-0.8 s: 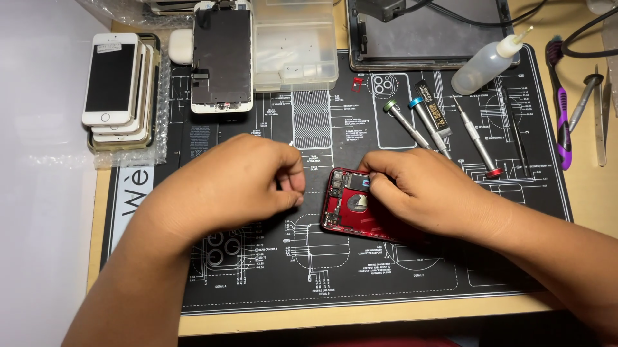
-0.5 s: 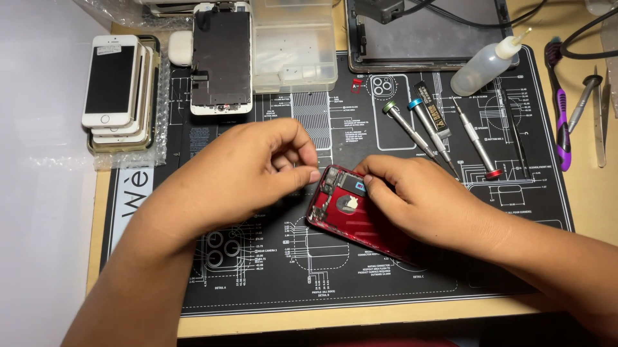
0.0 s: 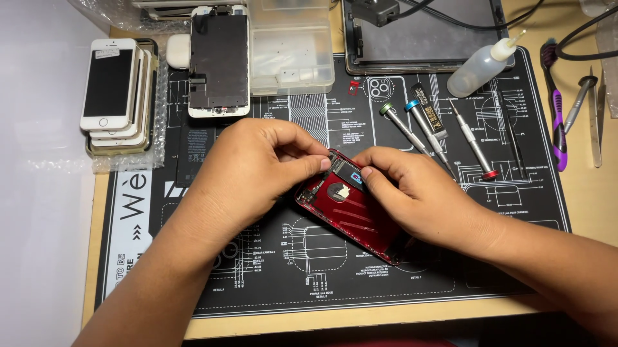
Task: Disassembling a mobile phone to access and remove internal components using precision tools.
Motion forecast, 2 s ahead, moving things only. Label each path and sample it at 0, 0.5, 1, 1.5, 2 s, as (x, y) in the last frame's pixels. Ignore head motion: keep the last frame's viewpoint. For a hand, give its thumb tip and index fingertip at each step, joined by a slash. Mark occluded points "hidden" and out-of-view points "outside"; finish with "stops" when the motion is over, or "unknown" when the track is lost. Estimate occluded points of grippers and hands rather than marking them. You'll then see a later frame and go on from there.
opened red phone housing: (354, 208) (354, 207) (353, 202) (361, 218) (366, 221)
left hand: (330, 163)/(329, 162) (334, 160)/(324, 159) (332, 150)/(329, 152) (346, 162)/(345, 168) (352, 152)/(353, 162)
right hand: (364, 170)/(347, 180) (365, 170)/(347, 178) (366, 166)/(349, 175) (355, 167)/(373, 197) (363, 162)/(386, 193)

